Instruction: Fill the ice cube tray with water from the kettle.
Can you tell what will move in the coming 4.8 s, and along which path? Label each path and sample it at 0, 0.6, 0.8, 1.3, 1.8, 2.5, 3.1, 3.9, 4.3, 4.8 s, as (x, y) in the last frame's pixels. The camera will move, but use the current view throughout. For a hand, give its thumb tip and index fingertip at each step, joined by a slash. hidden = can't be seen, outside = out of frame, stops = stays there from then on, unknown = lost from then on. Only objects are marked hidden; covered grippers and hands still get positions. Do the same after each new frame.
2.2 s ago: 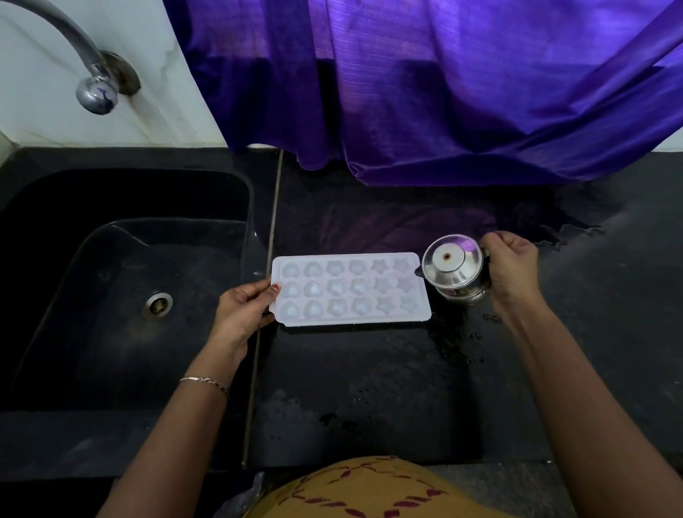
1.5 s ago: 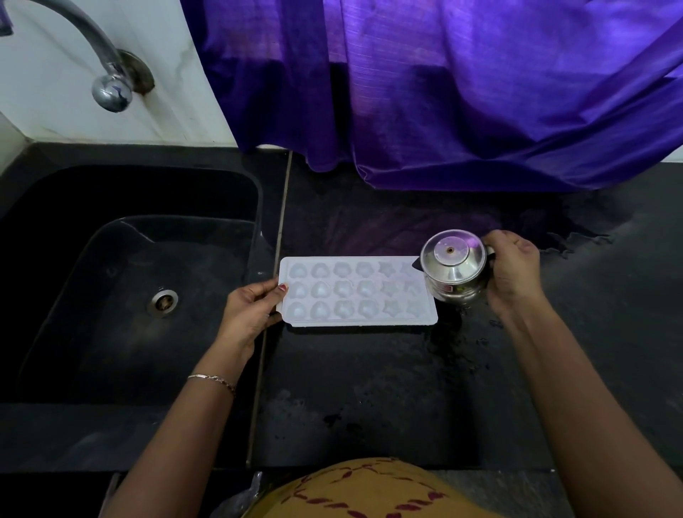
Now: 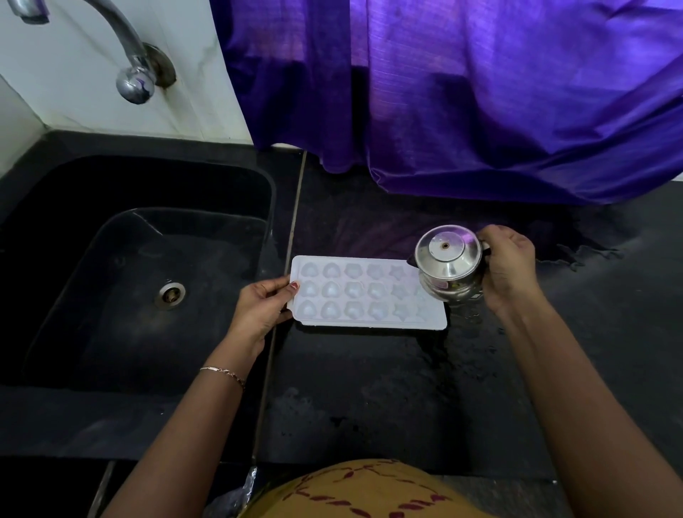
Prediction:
small steel kettle: (450, 262) (434, 259) (435, 259) (425, 256) (410, 256) (412, 251) (399, 247) (385, 246) (382, 245) (376, 245)
right hand: (475, 239)/(489, 244) (456, 234)/(465, 240) (456, 233)/(462, 239) (449, 232)/(463, 237) (431, 228)/(442, 235) (433, 222)/(442, 229) (421, 220)/(434, 226) (401, 215)/(408, 222) (400, 213)/(414, 220) (394, 217)/(406, 221)

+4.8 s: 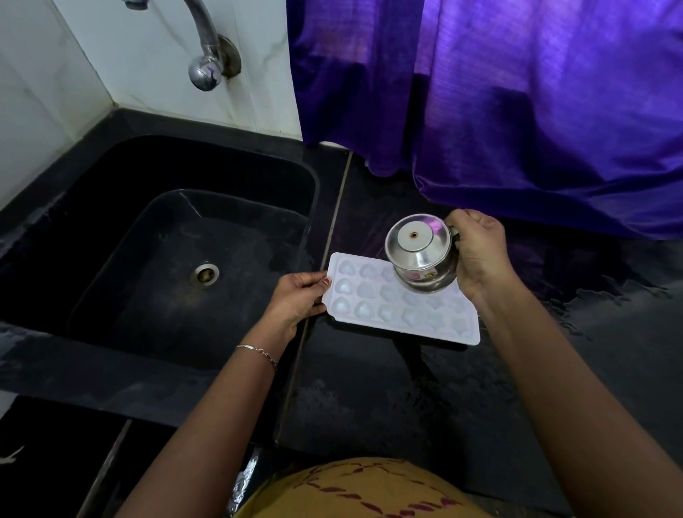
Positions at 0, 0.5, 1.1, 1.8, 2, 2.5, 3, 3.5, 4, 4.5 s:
small steel kettle: (422, 251) (404, 252) (404, 249) (430, 251) (465, 272) (524, 331) (526, 338) (525, 330) (527, 328) (515, 321)
right hand: (443, 226)/(457, 231) (419, 219)/(438, 228) (420, 213)/(437, 225) (459, 228)/(479, 238) (498, 254)/(521, 266) (560, 317)/(582, 332) (563, 320)/(578, 338) (563, 311)/(579, 330) (562, 308)/(580, 327) (554, 304)/(569, 317)

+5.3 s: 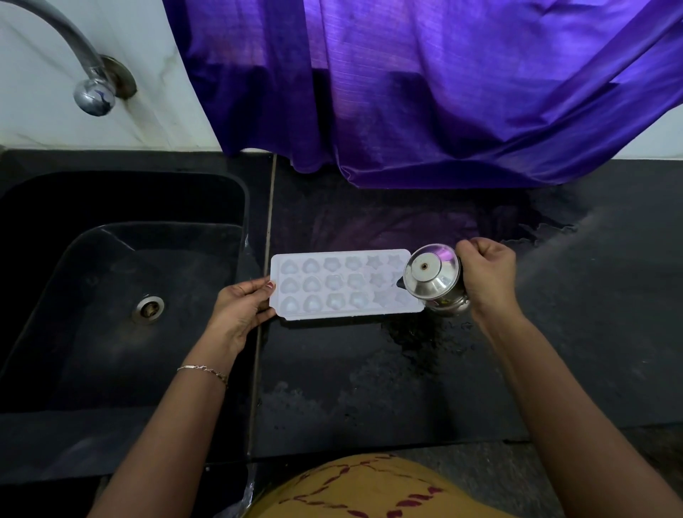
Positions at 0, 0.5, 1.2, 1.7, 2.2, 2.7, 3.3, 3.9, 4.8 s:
small steel kettle: (437, 278) (432, 273) (411, 270) (411, 268) (388, 265) (385, 261) (379, 259) (358, 258) (351, 256)
right hand: (458, 250)/(462, 263) (458, 248)/(474, 257) (429, 238)/(446, 251) (432, 239)/(446, 248) (404, 230)/(422, 242) (401, 226)/(417, 239) (397, 227)/(411, 235) (370, 220)/(375, 235) (366, 219)/(382, 228)

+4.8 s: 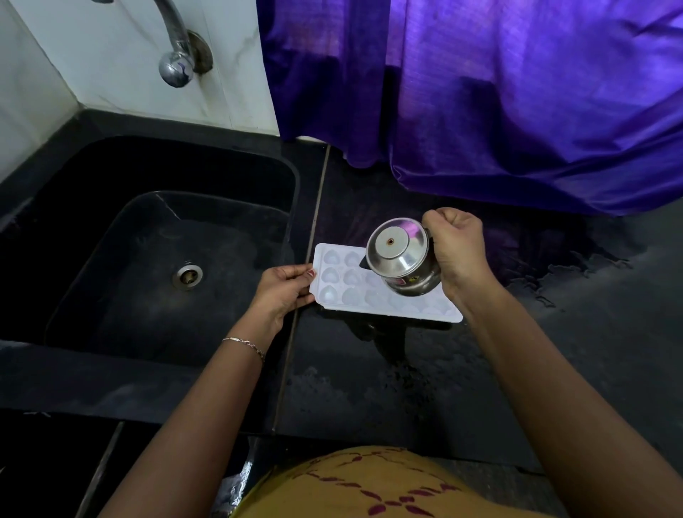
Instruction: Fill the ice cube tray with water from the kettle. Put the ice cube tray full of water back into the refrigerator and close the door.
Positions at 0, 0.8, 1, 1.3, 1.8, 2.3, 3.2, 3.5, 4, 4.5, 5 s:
white ice cube tray: (384, 284) (383, 287) (383, 287) (384, 286) (386, 283) (386, 283) (384, 283) (386, 282) (381, 281) (319, 278) (246, 358)
small steel kettle: (403, 255) (383, 257) (383, 257) (397, 248) (464, 226) (493, 229) stops
left hand: (315, 272)/(318, 269) (315, 272)/(319, 268) (315, 272)/(320, 268) (315, 271)/(318, 267) (315, 271)/(316, 268) (316, 267)/(320, 267) (316, 266)/(317, 267) (315, 266)/(320, 268) (309, 273)/(312, 266) (232, 286)/(235, 275) (133, 445)/(131, 426)
right hand: (423, 221)/(441, 233) (395, 219)/(413, 233) (398, 221)/(408, 235) (421, 226)/(438, 232) (496, 214)/(514, 222) (522, 221)/(535, 226) (532, 247)/(543, 256) (466, 290)/(468, 281) (452, 296)/(450, 281) (398, 278)/(396, 259) (332, 306)/(320, 285)

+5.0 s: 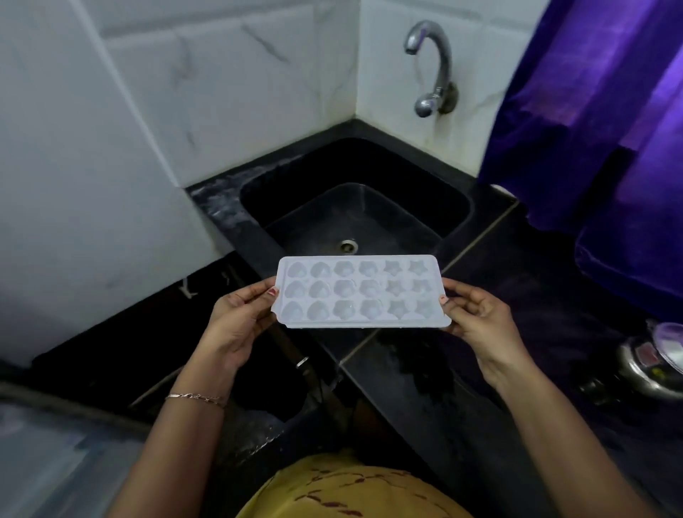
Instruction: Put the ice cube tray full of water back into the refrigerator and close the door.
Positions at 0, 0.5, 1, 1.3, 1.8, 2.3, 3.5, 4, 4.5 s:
white ice cube tray: (360, 290) (233, 384) outside outside hidden hidden hidden hidden hidden
left hand: (277, 291)/(282, 281) (113, 443)/(116, 426) outside unknown
right hand: (439, 297)/(439, 280) (324, 349)/(320, 326) (167, 504)/(157, 471) outside outside unknown

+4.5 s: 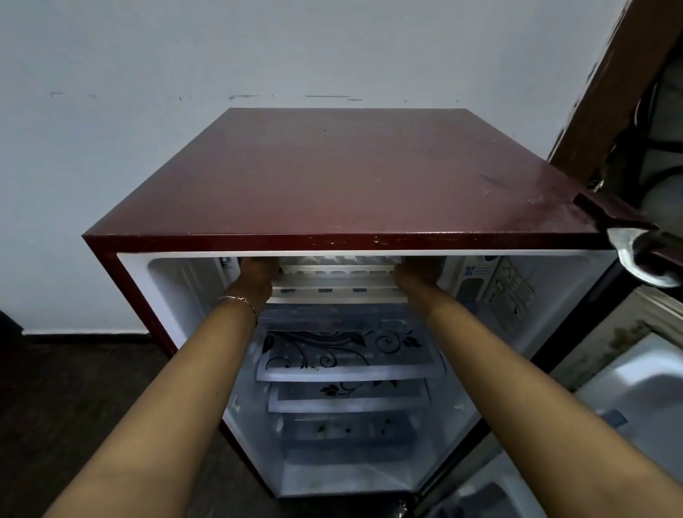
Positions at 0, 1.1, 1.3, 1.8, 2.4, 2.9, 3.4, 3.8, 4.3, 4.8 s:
maroon refrigerator door: (624, 427) (624, 427) (624, 427) outside outside outside outside (395, 428) (403, 388) (402, 383)
left hand: (279, 249)/(286, 248) (334, 398)/(333, 350) (430, 504)/(438, 437) unknown
right hand: (404, 267)/(405, 260) (552, 484)/(551, 424) outside unknown

